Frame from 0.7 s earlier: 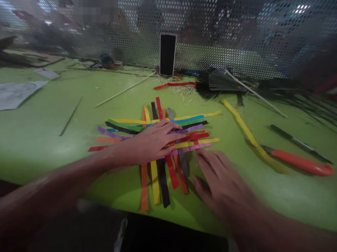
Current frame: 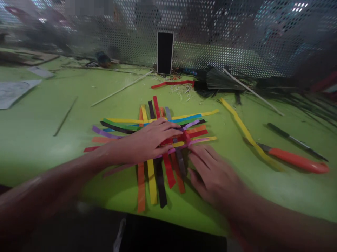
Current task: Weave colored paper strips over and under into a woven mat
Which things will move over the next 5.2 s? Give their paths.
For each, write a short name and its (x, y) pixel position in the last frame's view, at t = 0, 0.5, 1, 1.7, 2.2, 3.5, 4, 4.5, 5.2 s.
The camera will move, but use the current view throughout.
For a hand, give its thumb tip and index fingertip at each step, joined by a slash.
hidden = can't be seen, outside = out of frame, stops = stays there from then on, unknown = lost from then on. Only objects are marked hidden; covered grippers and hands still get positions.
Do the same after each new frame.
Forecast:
left hand: (176, 146)/(186, 136) (174, 146)/(184, 137) (174, 148)/(183, 140) (176, 128)/(179, 121) (176, 127)/(179, 121) (175, 126)/(179, 120) (176, 126)/(178, 122) (175, 125)/(182, 119) (175, 125)/(180, 119)
right hand: (190, 166)/(183, 158) (191, 165)/(186, 158) (192, 164)/(185, 156) (193, 168)/(189, 160) (194, 165)/(191, 160) (204, 168)/(184, 153) (191, 169)/(182, 152) (205, 176)/(185, 157) (201, 169)/(185, 155)

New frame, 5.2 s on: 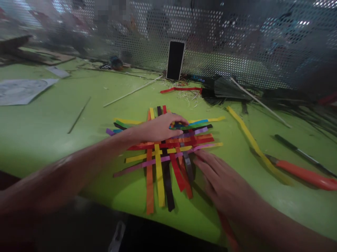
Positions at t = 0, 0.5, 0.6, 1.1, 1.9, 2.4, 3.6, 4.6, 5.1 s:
long red paper strip: (196, 150) (197, 153) (196, 153) (198, 152) (204, 178) (203, 176) (204, 182) (208, 179) (197, 162)
left hand: (183, 131)/(187, 125) (182, 128)/(188, 126) (181, 128)/(188, 125) (181, 127)/(188, 125) (182, 133)/(186, 130) (183, 135)/(187, 133) (180, 128)/(185, 120) (179, 130)/(183, 128) (180, 131)/(184, 128)
right hand: (207, 177)/(191, 162) (211, 184)/(193, 165) (209, 181)/(192, 163) (209, 176)/(193, 161) (203, 177)/(198, 167) (203, 173)/(195, 164) (191, 132)/(190, 127) (188, 133)/(184, 128) (205, 191)/(192, 172)

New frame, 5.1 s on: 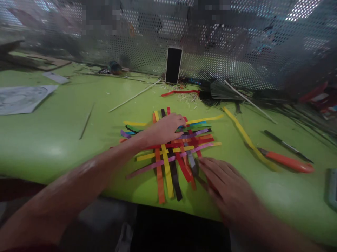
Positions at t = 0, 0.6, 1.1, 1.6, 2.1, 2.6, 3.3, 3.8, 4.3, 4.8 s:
long red paper strip: (200, 157) (196, 154) (196, 162) (193, 165) (194, 165) (194, 165) (194, 165) (194, 165) (194, 165) (193, 159)
pink paper strip: (171, 159) (170, 167) (168, 167) (167, 167) (170, 162) (169, 156) (173, 153) (177, 153) (178, 154) (182, 155)
left hand: (183, 132)/(186, 129) (184, 133)/(186, 129) (183, 134)/(185, 130) (184, 139)/(188, 136) (172, 164)/(180, 156) (171, 154)/(175, 151) (171, 152)/(173, 151) (172, 153)/(175, 151) (181, 140)/(183, 141) (181, 125)/(187, 118)
right hand: (209, 181)/(197, 166) (202, 171)/(193, 159) (202, 179)/(193, 165) (209, 158)/(194, 149) (198, 153)/(191, 146) (198, 152)/(198, 151) (204, 153)/(201, 155) (200, 154)/(194, 154) (202, 155)/(197, 156) (196, 171)/(193, 170)

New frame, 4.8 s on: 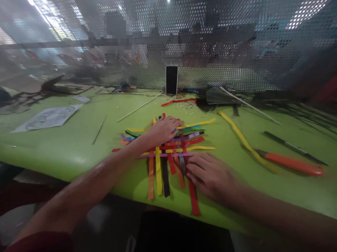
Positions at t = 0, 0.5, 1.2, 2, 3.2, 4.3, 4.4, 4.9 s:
left hand: (177, 130)/(183, 124) (177, 130)/(181, 125) (176, 130)/(178, 125) (171, 125)/(176, 125) (170, 133)/(169, 130) (175, 142)/(173, 132) stops
right hand: (188, 172)/(186, 171) (192, 183)/(185, 169) (193, 184)/(185, 170) (193, 185)/(185, 171) (192, 184)/(186, 172) (192, 185)/(185, 183) (194, 185)/(186, 185) (186, 161)/(185, 163)

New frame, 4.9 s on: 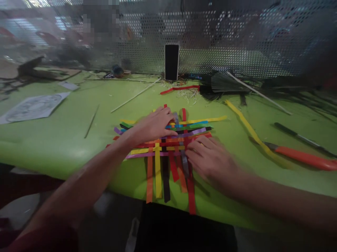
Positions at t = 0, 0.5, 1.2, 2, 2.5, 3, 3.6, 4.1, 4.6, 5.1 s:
left hand: (177, 133)/(175, 124) (176, 132)/(175, 125) (173, 159)/(177, 147) (172, 157)/(177, 146) (172, 155)/(177, 147) (173, 153)/(179, 147) (173, 153)/(178, 149) (173, 153)/(179, 149) (180, 154)/(181, 147) (178, 151)/(181, 148)
right hand: (191, 155)/(189, 158) (191, 152)/(184, 153) (186, 123)/(183, 121) (192, 144)/(180, 131) (192, 148)/(178, 126) (188, 148)/(177, 127) (189, 147)/(177, 128) (189, 145)/(177, 128) (190, 152)/(181, 133) (192, 150)/(180, 132)

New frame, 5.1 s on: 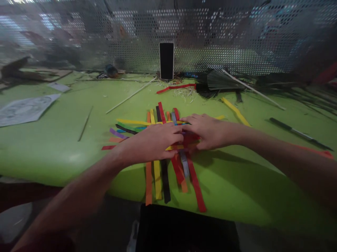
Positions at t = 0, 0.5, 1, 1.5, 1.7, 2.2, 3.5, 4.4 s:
long yellow paper strip: (246, 123) (246, 123) (249, 127) (255, 110) (250, 110) (250, 105) (267, 101) (270, 102)
left hand: (178, 150)/(180, 147) (182, 144)/(181, 143) (178, 125)/(176, 129) (136, 82)/(137, 111) (132, 85)/(140, 104) (128, 91)/(132, 109) (128, 94)/(130, 98) (134, 92)/(136, 92)
right hand: (191, 148)/(178, 130) (190, 145)/(179, 123) (244, 120)/(238, 113) (252, 109)/(246, 107) (246, 114)/(242, 110) (251, 113)/(246, 110) (259, 108)/(250, 103) (263, 106)/(255, 99)

